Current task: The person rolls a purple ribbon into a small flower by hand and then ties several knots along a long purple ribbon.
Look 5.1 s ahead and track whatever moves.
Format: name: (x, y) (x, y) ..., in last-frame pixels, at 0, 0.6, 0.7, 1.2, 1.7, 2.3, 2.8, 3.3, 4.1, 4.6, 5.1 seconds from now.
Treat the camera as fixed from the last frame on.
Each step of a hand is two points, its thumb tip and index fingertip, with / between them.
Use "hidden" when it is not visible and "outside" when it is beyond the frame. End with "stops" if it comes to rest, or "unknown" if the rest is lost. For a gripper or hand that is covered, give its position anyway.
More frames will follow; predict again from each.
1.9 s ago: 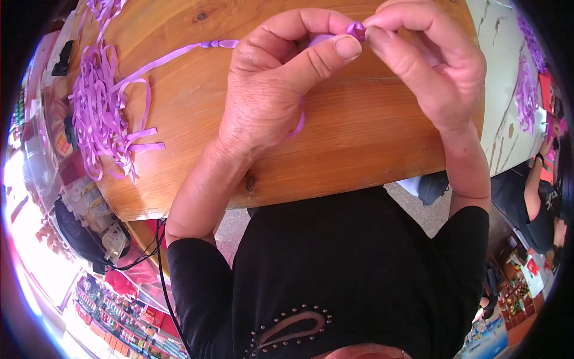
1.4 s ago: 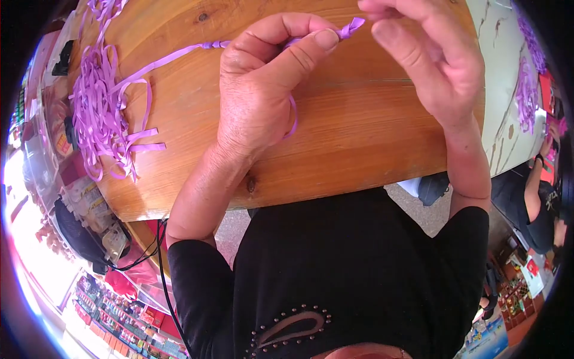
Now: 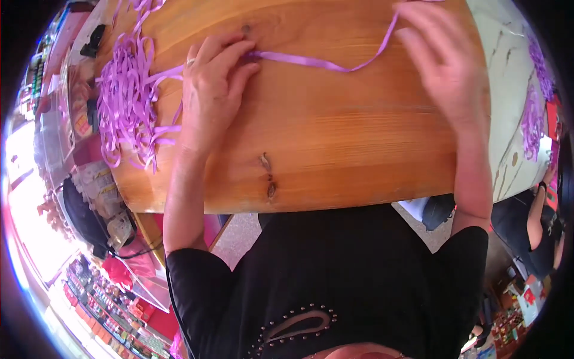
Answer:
purple ribbon with clasp: (287, 58) (385, 41) (388, 40) (290, 50) (312, 41) (287, 16) (337, 74) (340, 75) (328, 106) (328, 92) (327, 85)
left hand: (249, 64)/(248, 46) (259, 79)/(265, 65) (266, 83)/(269, 68) (180, 91)/(177, 86) (127, 119)/(126, 111) (94, 113)/(98, 98) (147, 69)/(177, 65) (258, 73)/(277, 71) (321, 120)/(324, 116) (310, 100)/(313, 93) (312, 101)/(313, 89)
right hand: (406, 35)/(402, 10) (288, 85)/(266, 63) (294, 88)/(273, 65) (470, 62)/(473, 55) (514, 79)/(514, 70) (530, 81)/(526, 69) (535, 77)/(532, 59) (418, 44)/(411, 13) (329, 124)/(308, 90) (329, 104)/(315, 79) (338, 95)/(326, 72)

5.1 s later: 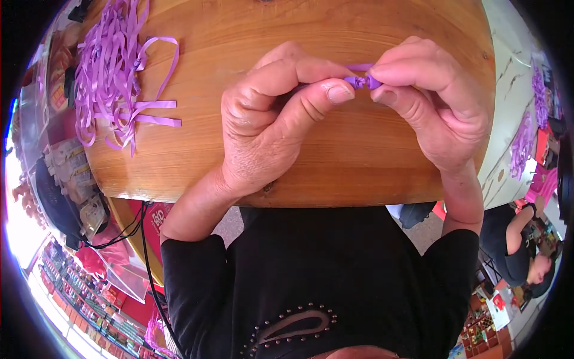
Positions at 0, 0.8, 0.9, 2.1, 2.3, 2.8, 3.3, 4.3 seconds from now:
purple ribbon with clasp: (362, 79) (352, 89) (351, 91) (353, 101) (356, 102) (375, 41) (455, 31) (455, 31)
purple ribbon with clasp: hidden hidden hidden hidden hidden hidden (152, 41) (335, 98)
left hand: (346, 94)/(350, 80) (345, 99)/(349, 91) (343, 98)/(348, 90) (344, 111)/(353, 94) (346, 109)/(354, 98) (271, 29)/(267, 15) (137, 58)/(131, 44) (328, 58)/(327, 31)
right hand: (377, 94)/(378, 67) (369, 105)/(372, 86) (369, 105)/(372, 85) (367, 118)/(369, 92) (369, 117)/(367, 92) (439, 38)/(435, 25) (490, 22)/(492, 7) (390, 81)/(379, 33)

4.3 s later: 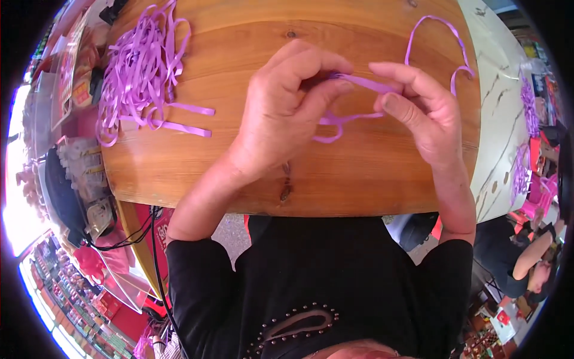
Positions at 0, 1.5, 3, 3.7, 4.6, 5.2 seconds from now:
purple ribbon with clasp: (345, 117) (269, 50) (270, 57) (270, 62) (279, 62) (290, 68)
left hand: (340, 86)/(341, 66) (376, 105)/(379, 101) (385, 108)/(386, 102) (378, 105)/(374, 103) (378, 105)/(378, 93) (373, 95)/(375, 82)
right hand: (385, 103)/(377, 67) (400, 117)/(398, 106) (394, 114)/(392, 95) (396, 116)/(391, 95) (396, 99)/(394, 94) (396, 100)/(398, 84)

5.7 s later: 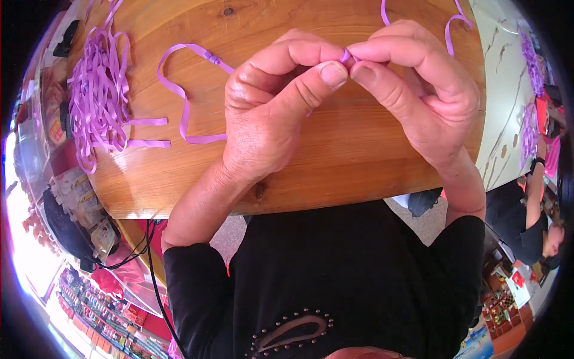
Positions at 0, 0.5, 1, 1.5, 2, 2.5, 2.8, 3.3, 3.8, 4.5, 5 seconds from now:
purple ribbon with clasp: (212, 57) (214, 57) (217, 58) (219, 57) (216, 58) (216, 57) (213, 56) (214, 57) (219, 56) (223, 55) (224, 58)
left hand: (340, 75)/(345, 59) (347, 78)/(348, 58) (338, 72)/(345, 65) (343, 76)/(351, 69) (326, 72)/(326, 69) (311, 58)/(318, 56) (311, 56)/(317, 53) (318, 61)/(323, 55) (322, 62)/(327, 55) (343, 87)/(341, 82) (338, 62)/(337, 33)
right hand: (367, 73)/(360, 51) (371, 70)/(365, 61) (384, 64)/(368, 51) (352, 97)/(346, 53) (374, 67)/(377, 59) (377, 70)/(377, 25) (368, 65)/(375, 34) (361, 74)/(360, 39) (379, 59)/(371, 45) (394, 46)/(404, 52) (387, 52)/(397, 51)

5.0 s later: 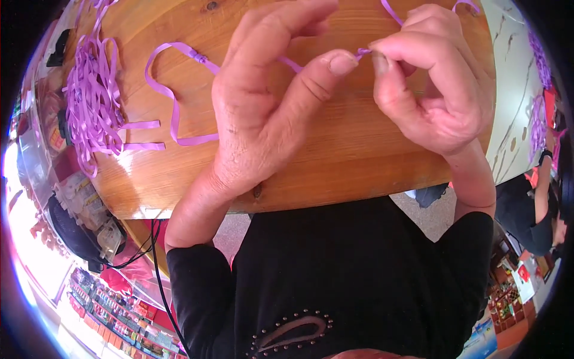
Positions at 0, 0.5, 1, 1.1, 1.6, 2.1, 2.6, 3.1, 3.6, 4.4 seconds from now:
purple ribbon with clasp: (198, 57) (200, 59) (203, 60) (204, 64) (195, 61) (199, 150) (357, 59) (310, 63) (291, 33) (193, 44)
left hand: (331, 51)/(329, 17) (335, 68)/(338, 55) (353, 91)/(356, 82) (352, 84)/(359, 70) (323, 50)/(339, 43) unknown
right hand: (387, 36)/(399, 36) (370, 37)/(385, 55) (375, 48)/(391, 57) (377, 49)/(387, 49) (359, 53)/(346, 14) (328, 164)/(292, 130) (435, 79)/(424, 59) (410, 86)/(393, 60) (436, 61)/(429, 40) (421, 63)/(418, 41)

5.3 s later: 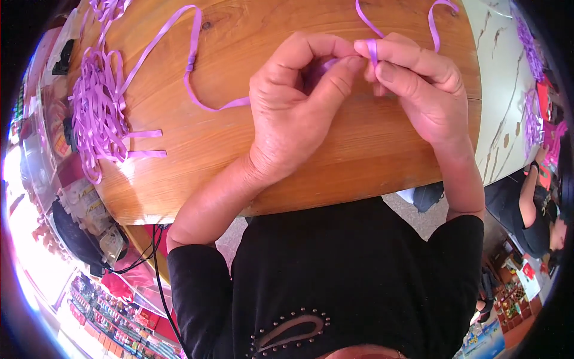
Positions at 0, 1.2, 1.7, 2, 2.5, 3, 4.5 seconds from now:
purple ribbon with clasp: (191, 63) (199, 62) (203, 61) (201, 64) (203, 58) (201, 61) (206, 62)
left hand: (352, 65)/(353, 54) (354, 67)/(357, 60) (354, 68)/(357, 61) (345, 60)/(348, 54) (336, 50)/(338, 46) (335, 51)/(332, 42) (340, 58)/(342, 42)
right hand: (387, 72)/(363, 43) (381, 68)/(359, 50) (377, 70)/(357, 41) (388, 66)/(365, 39) (382, 52)/(370, 22) (380, 56)/(378, 47) (388, 55)/(382, 40)

